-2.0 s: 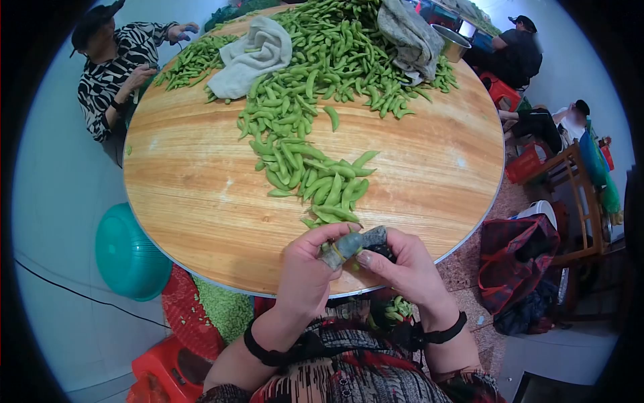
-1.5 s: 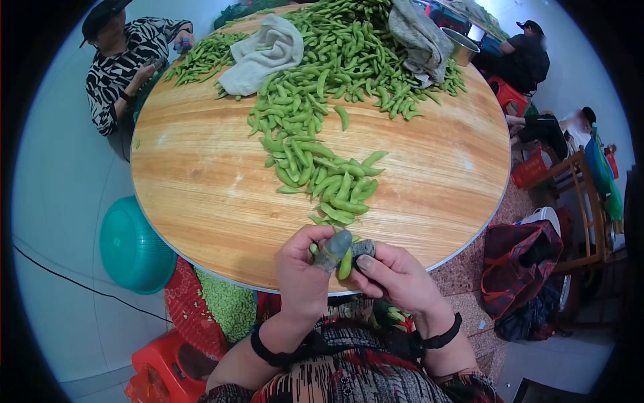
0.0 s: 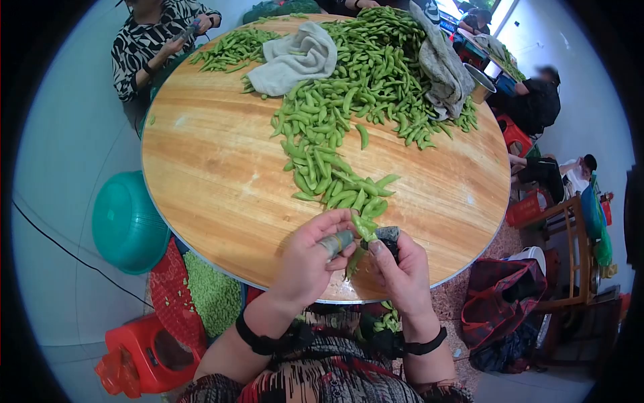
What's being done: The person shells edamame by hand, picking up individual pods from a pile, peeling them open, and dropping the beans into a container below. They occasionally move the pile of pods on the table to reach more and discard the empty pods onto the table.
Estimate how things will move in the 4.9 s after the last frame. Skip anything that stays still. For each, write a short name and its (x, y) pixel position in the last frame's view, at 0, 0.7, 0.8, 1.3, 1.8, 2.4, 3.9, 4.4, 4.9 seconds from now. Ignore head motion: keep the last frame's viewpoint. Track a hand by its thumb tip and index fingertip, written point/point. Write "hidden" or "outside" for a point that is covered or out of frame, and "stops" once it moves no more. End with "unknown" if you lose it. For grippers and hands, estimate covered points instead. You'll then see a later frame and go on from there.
green edamame pod: (364, 229) (353, 246) (355, 245) hidden hidden hidden hidden hidden hidden
green edamame pod: hidden hidden hidden hidden (357, 259) (345, 267) (341, 259) (349, 258) (362, 273)
handful of shelled beans: hidden hidden hidden hidden hidden hidden (321, 267) (328, 268) (336, 278)
left hand: (348, 238)/(354, 213) (358, 252)/(364, 250) (360, 255)/(366, 253) (353, 260)/(362, 227) (348, 252)/(353, 243) (354, 284)/(354, 275) (346, 271)/(341, 256) (355, 271)/(352, 250) (358, 283)/(366, 241)
right hand: (371, 248)/(365, 242) (361, 283)/(374, 288) (365, 287)/(371, 289) (375, 261)/(389, 257) (364, 268)/(364, 272) (368, 284)/(360, 289) (363, 281)/(359, 298) (366, 274)/(358, 277) (382, 258)/(371, 261)

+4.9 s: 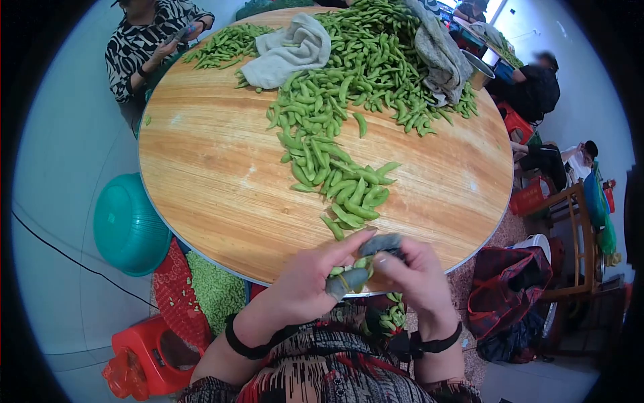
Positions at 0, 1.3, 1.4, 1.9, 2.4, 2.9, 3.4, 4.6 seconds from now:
green edamame pod: (333, 228) (333, 228) (333, 228) (292, 235) (328, 257) (343, 270) (349, 275) (348, 313)
handful of shelled beans: (337, 270) (287, 263) (294, 265) (293, 261) (292, 258) hidden hidden (242, 272)
left hand: (360, 274)/(367, 229) (288, 232)/(294, 211) (295, 237)/(302, 214) (245, 225)/(249, 207) (318, 252)/(319, 239) (333, 259)/(342, 250) (341, 276)/(349, 263) (265, 263)/(256, 248)
right hand: (385, 247)/(373, 251) (331, 226)/(344, 230) (339, 229)/(353, 235) (304, 244)/(319, 242) (344, 262)/(341, 283) (355, 270)/(345, 285) (361, 269)/(349, 282) (353, 286)/(353, 284)

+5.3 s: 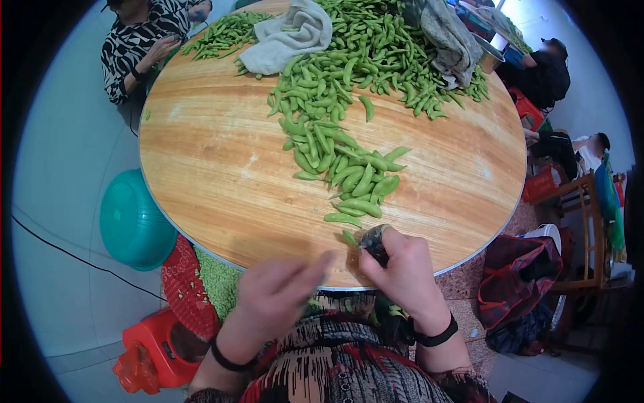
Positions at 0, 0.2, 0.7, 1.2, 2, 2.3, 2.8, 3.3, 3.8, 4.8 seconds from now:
green edamame pod: (350, 239) (349, 242) (347, 253) (339, 265) (318, 270) (343, 276) stops
green edamame pod: (342, 219) (342, 219) (342, 219) (342, 219) (342, 219) (348, 227) (353, 232) (323, 219) (331, 224) hidden
green edamame pod: hidden hidden hidden hidden hidden hidden (352, 212) (352, 212) (352, 212) (351, 242)
left hand: (308, 281)/(320, 261) (340, 260)/(353, 248) (335, 251)/(338, 235) (330, 256)/(328, 250) (322, 273)/(331, 252) (331, 243)/(338, 215) (344, 255)/(343, 243) (326, 235)/(318, 225) (332, 242)/(335, 223) (342, 238)/(348, 225)
right hand: (365, 250)/(378, 248) (361, 270)/(372, 264) (368, 260)/(362, 283) (362, 269)/(354, 288) (351, 261)/(353, 267) (361, 242)/(374, 241) (356, 257)/(349, 261) (348, 245)/(344, 265) (350, 233)/(344, 251) (368, 244)/(362, 263)

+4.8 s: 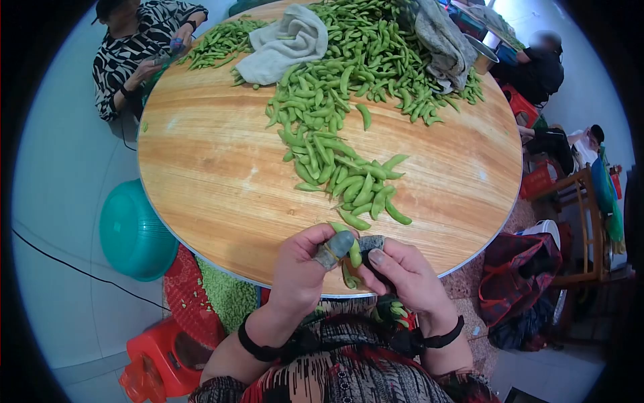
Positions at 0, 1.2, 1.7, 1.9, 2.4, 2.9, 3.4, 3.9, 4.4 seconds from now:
green edamame pod: (354, 252) (347, 233) (352, 249) (364, 268) (363, 268) (352, 277) hidden hidden hidden
green edamame pod: (353, 220) (353, 220) (353, 220) (353, 220) (353, 220) (353, 220) (350, 230) (349, 270) (352, 253)
handful of shelled beans: hidden hidden hidden hidden (336, 251) (322, 246) (309, 240) (314, 257) (329, 257)
left hand: (345, 249)/(350, 236) (338, 229)/(344, 208) (351, 257)/(354, 219) (354, 279)/(372, 257) (354, 267)/(354, 251) (336, 274)/(354, 260) (328, 247)/(335, 223) (344, 269)/(338, 245) (362, 271)/(362, 248)
right hand: (371, 254)/(365, 272) (352, 244)/(359, 245) (369, 241)/(362, 242) (378, 249)/(375, 248) (375, 248)/(378, 254) (356, 282)/(359, 276) (361, 238)/(374, 239) (367, 272)/(365, 293) (365, 263)/(362, 280)

